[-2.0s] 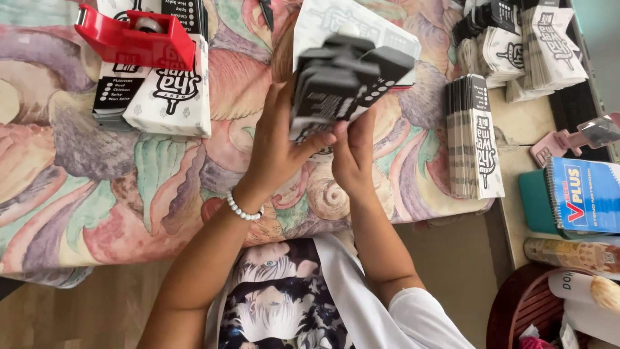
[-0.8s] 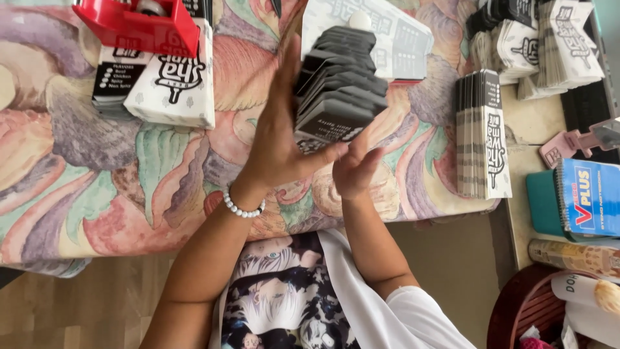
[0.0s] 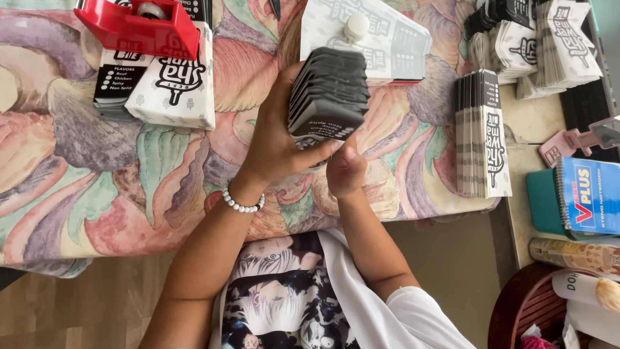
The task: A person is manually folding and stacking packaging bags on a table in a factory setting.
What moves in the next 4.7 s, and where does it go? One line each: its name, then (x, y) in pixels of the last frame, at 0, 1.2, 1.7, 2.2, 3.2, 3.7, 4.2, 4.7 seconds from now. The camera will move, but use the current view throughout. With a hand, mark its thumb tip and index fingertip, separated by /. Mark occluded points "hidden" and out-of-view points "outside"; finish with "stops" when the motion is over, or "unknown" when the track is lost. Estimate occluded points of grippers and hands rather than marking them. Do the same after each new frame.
stack of black-and-white shawarma bags: (327, 102) (336, 130) (335, 125) (336, 124) (335, 126) (332, 126) (328, 126) (327, 126)
left hand: (340, 138)/(315, 71) (306, 112)/(247, 45) (289, 148)/(295, 113) (288, 149)/(293, 110) (285, 149)/(288, 118) stops
right hand: (349, 148)/(333, 107) (340, 118)/(322, 109) (365, 161)/(351, 95) (383, 165)/(396, 79) (365, 162)/(352, 89) (364, 154)/(352, 103) (328, 153)/(330, 103) (314, 147)/(311, 108)

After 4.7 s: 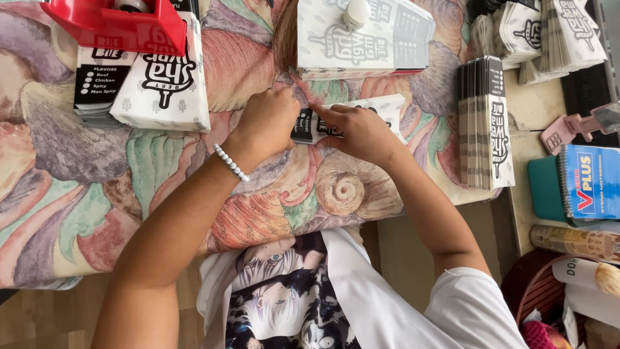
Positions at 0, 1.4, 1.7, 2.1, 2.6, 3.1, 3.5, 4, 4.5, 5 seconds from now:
left hand: (285, 146)/(287, 119) (305, 142)/(302, 128) (301, 133)/(300, 131) (298, 135)/(299, 131) (293, 134)/(297, 134) (298, 136)/(304, 116) (299, 137)/(300, 120) (299, 135)/(300, 124) (290, 147)/(294, 128) (289, 147)/(291, 126)
right hand: (317, 147)/(313, 106) (315, 150)/(310, 120) (316, 148)/(310, 117) (344, 147)/(342, 141) (370, 147)/(364, 148) (347, 154)/(344, 107) (371, 158)/(367, 105) (391, 154)/(392, 103) (377, 151)/(368, 88) (376, 155)/(366, 92)

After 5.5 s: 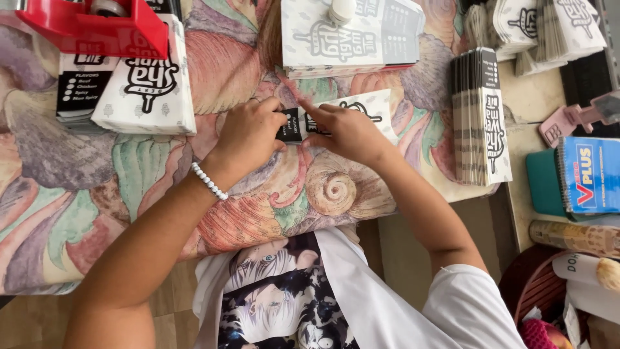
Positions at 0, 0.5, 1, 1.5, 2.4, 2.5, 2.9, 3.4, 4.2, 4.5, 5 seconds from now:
left hand: (281, 151)/(281, 128) (301, 140)/(305, 107) (300, 143)/(297, 105) (300, 143)/(299, 105) (299, 141)/(302, 106) (299, 141)/(302, 105) (300, 141)/(301, 107) (300, 138)/(302, 104) (300, 142)/(294, 104) stops
right hand: (303, 147)/(301, 103) (302, 146)/(304, 125) (335, 155)/(338, 108) (392, 138)/(400, 87) (381, 147)/(377, 135) (395, 143)/(389, 134) (312, 125)/(311, 104) (383, 109)/(387, 90) (333, 147)/(338, 111) (320, 149)/(312, 110) (317, 125)/(316, 105)

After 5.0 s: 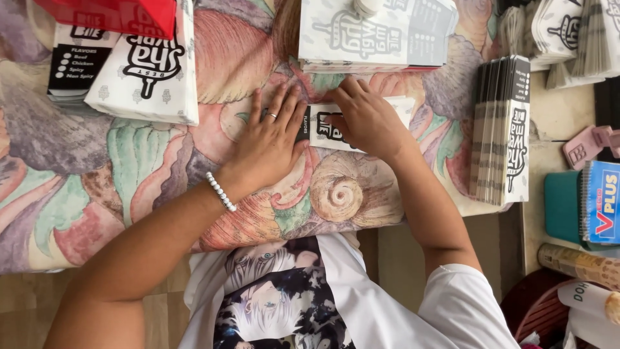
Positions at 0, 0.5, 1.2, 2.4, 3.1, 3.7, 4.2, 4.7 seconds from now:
stack of black-and-white shawarma bags: (335, 127) (335, 130) (331, 133) (350, 114) (299, 156) (273, 167) (277, 173) (279, 176)
black-and-white shawarma bag: hidden hidden hidden hidden (334, 143) (327, 156) hidden hidden
left hand: (308, 143)/(304, 102) (307, 146)/(304, 104) (304, 151)/(296, 106) (326, 139)/(321, 116) (276, 162)/(283, 160) (261, 158)/(262, 149) (266, 161)/(268, 156) (269, 165)/(270, 155)
right hand: (327, 123)/(329, 102) (329, 120)/(330, 103) (318, 130)/(324, 106) (354, 139)/(367, 95) (335, 147)/(337, 151) (323, 144)/(331, 117) (332, 143)/(353, 106) (322, 163)/(338, 124)

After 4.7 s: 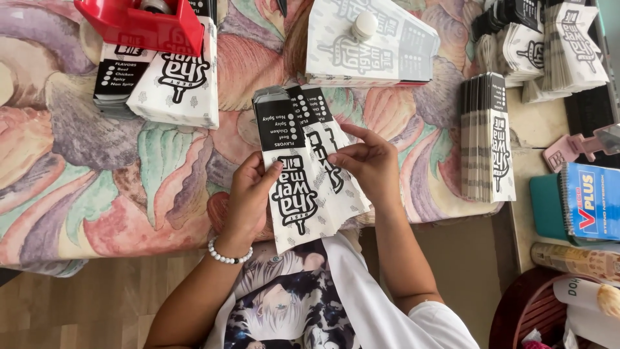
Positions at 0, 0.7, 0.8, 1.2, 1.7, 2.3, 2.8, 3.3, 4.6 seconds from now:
stack of black-and-white shawarma bags: (290, 170) (284, 169) (281, 166) (286, 168) (285, 168) (280, 168) (280, 168) (276, 170) (283, 172)
black-and-white shawarma bag: hidden hidden hidden (312, 159) (326, 149) hidden hidden hidden hidden
left hand: (281, 160)/(282, 152) (277, 158)/(277, 150) (274, 158)/(274, 148) (275, 162)/(272, 150) (275, 160)/(272, 149) (272, 158)/(268, 148) (271, 161)/(268, 152) (268, 162)/(263, 150) (276, 163)/(271, 155)
right hand: (327, 161)/(340, 127) (315, 164)/(326, 138) (326, 152)/(340, 123) (309, 169)/(319, 137) (333, 136)/(359, 113) (328, 145)/(342, 120) (327, 148)/(337, 117) (311, 165)/(325, 130) (309, 171)/(319, 134)

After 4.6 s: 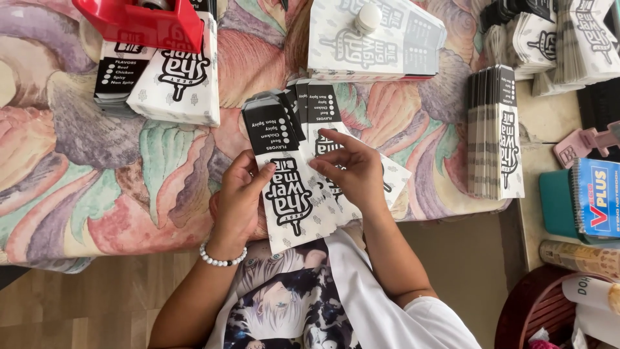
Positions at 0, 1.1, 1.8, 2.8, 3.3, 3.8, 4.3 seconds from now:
right hand: (311, 169)/(320, 131) (335, 134)/(356, 105) (323, 162)/(332, 123) (301, 168)/(307, 132) (329, 136)/(358, 102) (299, 171)/(316, 130) (294, 171)/(305, 132)

